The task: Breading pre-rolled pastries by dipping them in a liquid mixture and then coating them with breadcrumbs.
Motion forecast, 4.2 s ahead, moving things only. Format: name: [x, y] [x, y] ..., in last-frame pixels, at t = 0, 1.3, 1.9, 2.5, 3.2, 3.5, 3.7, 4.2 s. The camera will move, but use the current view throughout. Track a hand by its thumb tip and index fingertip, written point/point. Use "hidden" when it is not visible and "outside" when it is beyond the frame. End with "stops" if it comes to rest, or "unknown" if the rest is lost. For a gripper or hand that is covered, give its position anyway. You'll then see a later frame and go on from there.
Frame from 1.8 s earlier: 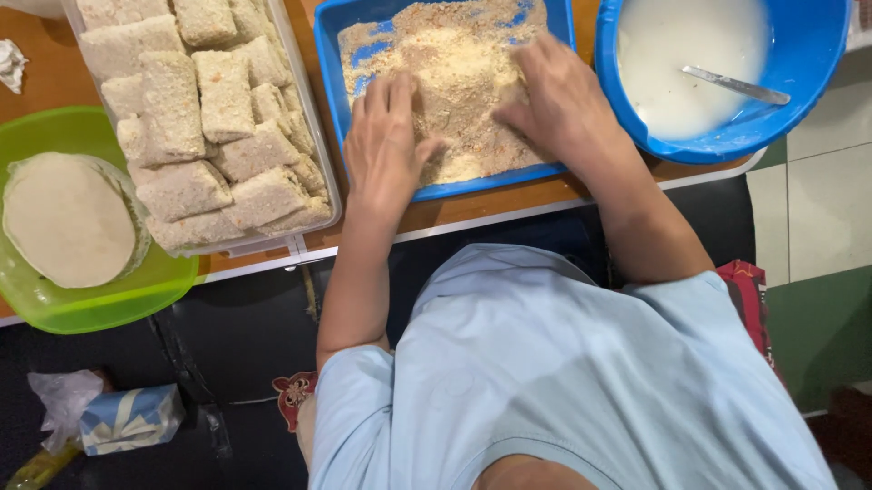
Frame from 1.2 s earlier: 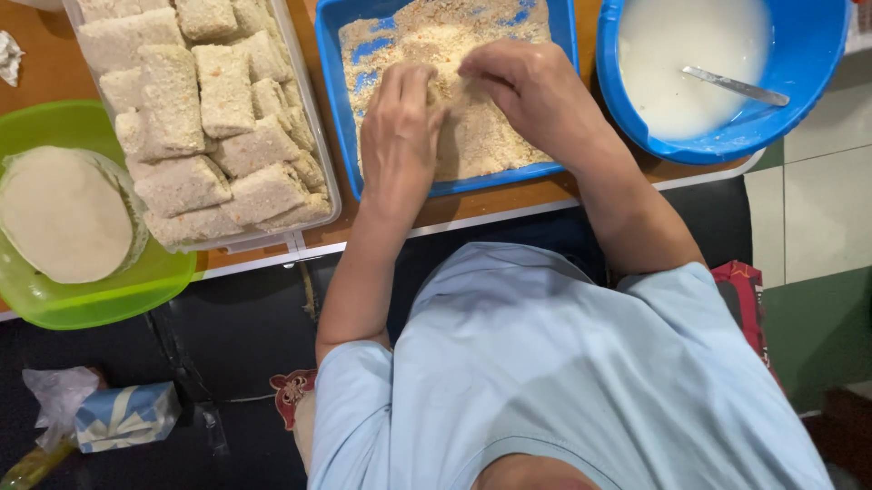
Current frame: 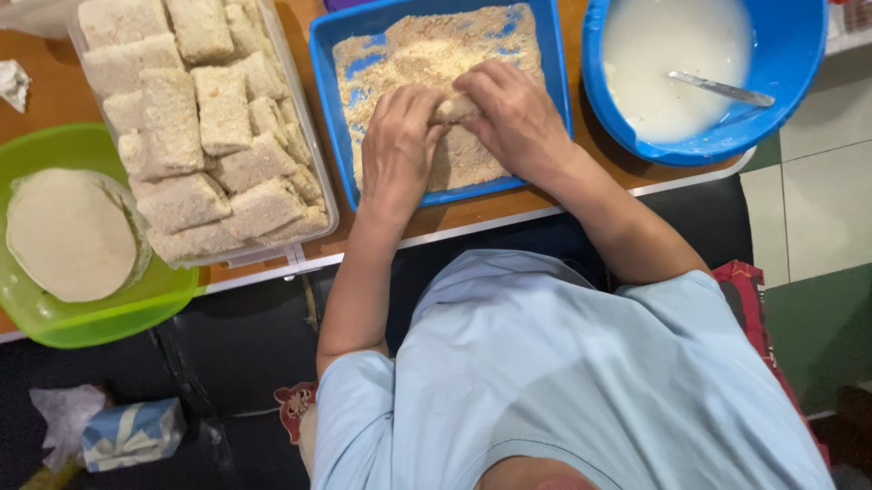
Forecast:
breadcrumb-coated pastry roll: [456, 108] [451, 72] [447, 94] [455, 97] [456, 103] [458, 110] [458, 110] [481, 98]
left hand: [441, 133]/[439, 95] [449, 108]/[448, 87] [440, 113]/[431, 73] [439, 110]/[437, 91] [443, 117]/[441, 102] [445, 128]/[442, 115] [449, 135]/[441, 112] [430, 114]/[416, 81]
right hand: [467, 124]/[460, 85] [459, 100]/[460, 71] [448, 120]/[447, 70] [449, 124]/[451, 76] [452, 127]/[454, 95] [451, 134]/[452, 98] [458, 132]/[458, 93] [489, 113]/[483, 75]

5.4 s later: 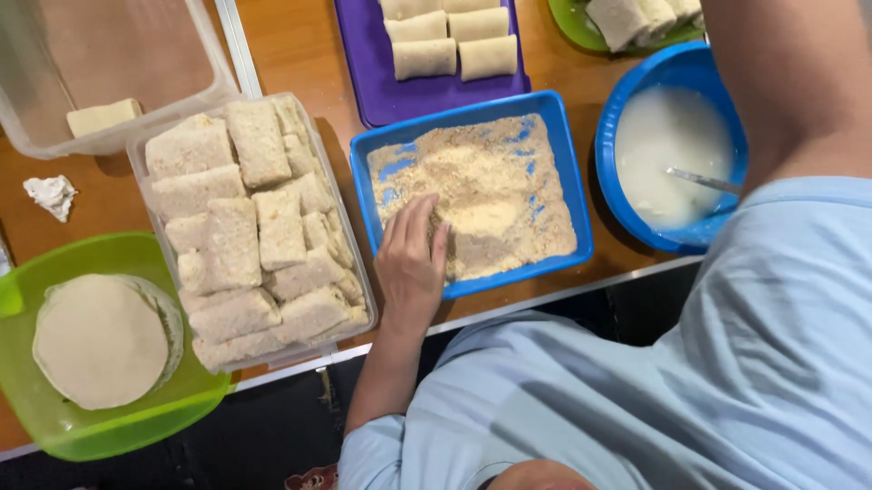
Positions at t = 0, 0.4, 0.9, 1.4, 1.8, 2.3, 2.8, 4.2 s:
left hand: [444, 224]/[433, 197] [444, 217]/[432, 187] [448, 221]/[437, 193] [456, 240]/[447, 215] [458, 253]/[453, 216] [440, 281]/[450, 224] [451, 271]/[456, 214] [459, 244]/[460, 254]

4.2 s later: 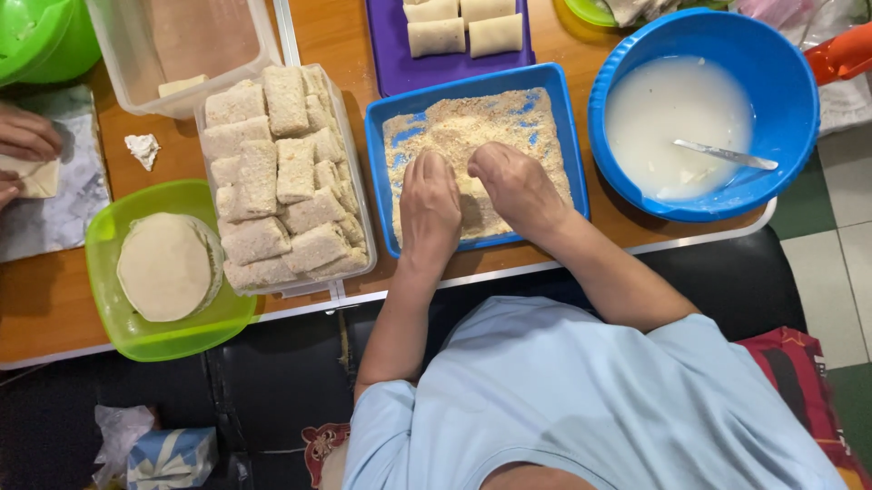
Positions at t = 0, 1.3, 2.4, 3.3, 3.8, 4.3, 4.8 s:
left hand: [446, 169]/[447, 178] [467, 178]/[454, 182] [456, 192]/[449, 138] [450, 178]/[461, 138] [474, 187]/[477, 162] [473, 177]/[466, 159] [460, 171]/[463, 149]
right hand: [475, 172]/[478, 170] [478, 180]/[483, 175] [448, 208]/[451, 142] [443, 201]/[446, 133] [470, 173]/[467, 154] [483, 164]/[477, 153] [483, 166]/[475, 151]

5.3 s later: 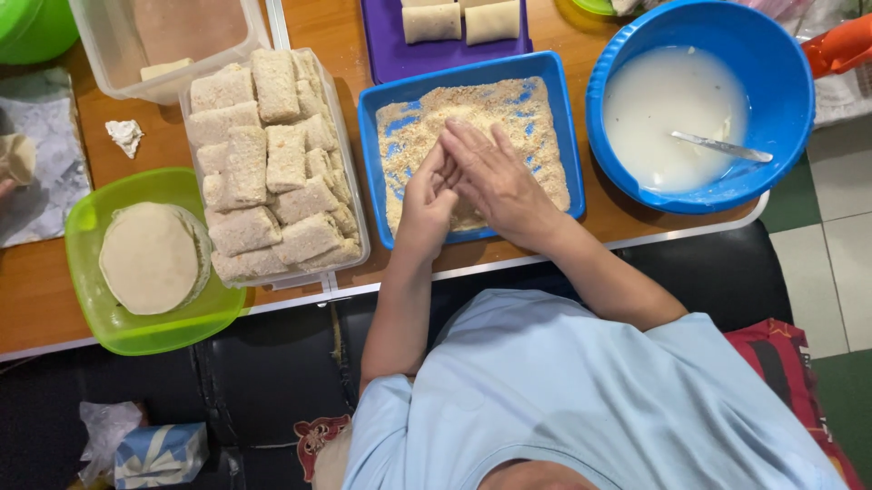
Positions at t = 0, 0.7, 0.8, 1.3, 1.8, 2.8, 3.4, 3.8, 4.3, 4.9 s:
left hand: [455, 188]/[452, 128] [466, 162]/[451, 155] [466, 162]/[453, 149] [467, 161]/[455, 161] [472, 161]/[452, 164] [463, 165]/[459, 161] [447, 170]/[456, 143] [460, 189]/[476, 161] [479, 195]/[483, 173] [477, 190]/[484, 167]
right hand: [460, 185]/[447, 132] [487, 164]/[477, 153] [494, 163]/[477, 152] [476, 174]/[494, 170] [474, 170]/[494, 169] [486, 162]/[476, 141] [503, 156]/[473, 129] [480, 179]/[461, 140] [481, 176]/[461, 153] [482, 167]/[469, 152]

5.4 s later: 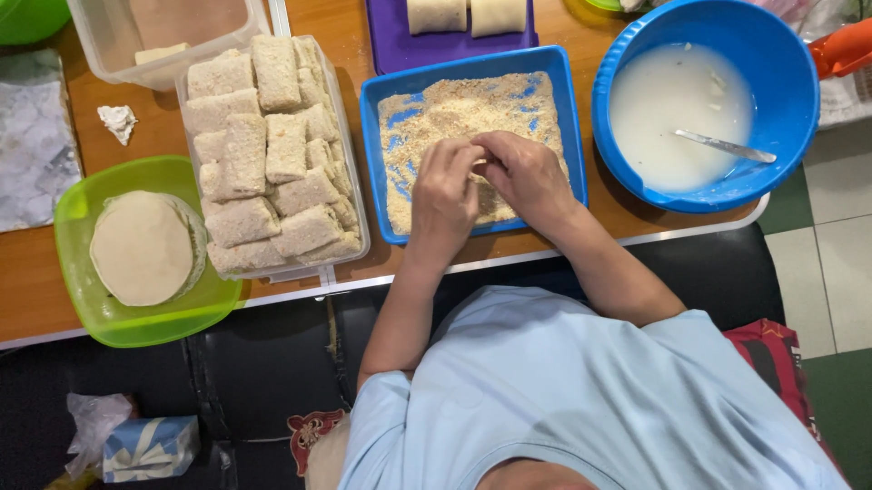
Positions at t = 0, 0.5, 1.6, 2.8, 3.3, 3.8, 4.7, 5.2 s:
plain uncoated pastry roll: [499, 15] [499, 15] [499, 15] [492, 10] [493, 20] [453, 48] [444, 157] [466, 157]
left hand: [472, 171]/[483, 152] [451, 149]/[450, 131] [449, 148]/[453, 131] [451, 155]/[455, 131] [449, 156]/[455, 132] [453, 157]/[420, 110] [446, 165]/[434, 147] [468, 164]/[456, 147]
right hand: [483, 165]/[476, 141] [499, 152]/[482, 138] [503, 47]/[490, 44] [505, 5]/outside [497, 36]/[492, 3] [465, 98]/[456, 58] [649, 100]/[668, 96] [706, 170]/[721, 163]

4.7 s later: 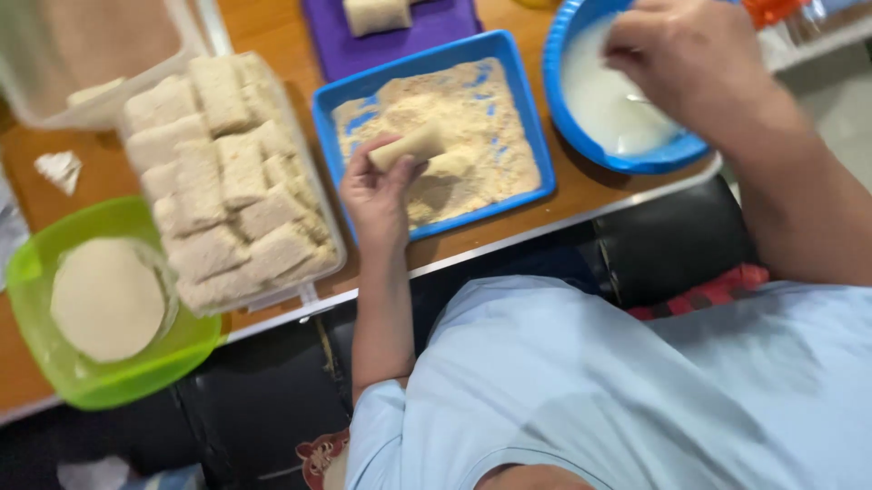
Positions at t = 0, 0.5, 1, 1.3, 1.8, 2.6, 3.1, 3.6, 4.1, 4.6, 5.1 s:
plain uncoated pastry roll: [406, 148] [428, 145] [436, 147] [437, 146] [435, 145] [435, 148] [437, 152] [439, 154] [460, 141] [563, 66] [605, 70]
metal spoon: [643, 99] [649, 126] [685, 91] [650, 138] [649, 129] [708, 139] [663, 95] [676, 106] [674, 115] [653, 139] [641, 84]
left hand: [409, 156]/[395, 139] [431, 152]/[417, 136] [439, 152]/[427, 138] [440, 152]/[428, 139] [438, 152]/[426, 138] [439, 152]/[427, 140] [438, 157]/[426, 142] [441, 159]/[431, 144] [465, 147]/[451, 129] [569, 73]/[556, 47] [611, 76]/[602, 43]
right hand: [598, 68]/[615, 61] [661, 131]/[674, 123] [722, 107]/[711, 103] [680, 133]/[671, 128] [684, 124]/[673, 123] [764, 123]/[758, 131] [701, 102]/[687, 105] [711, 112]/[703, 113] [724, 114]/[709, 111] [685, 129]/[666, 133] [703, 90]/[687, 86]

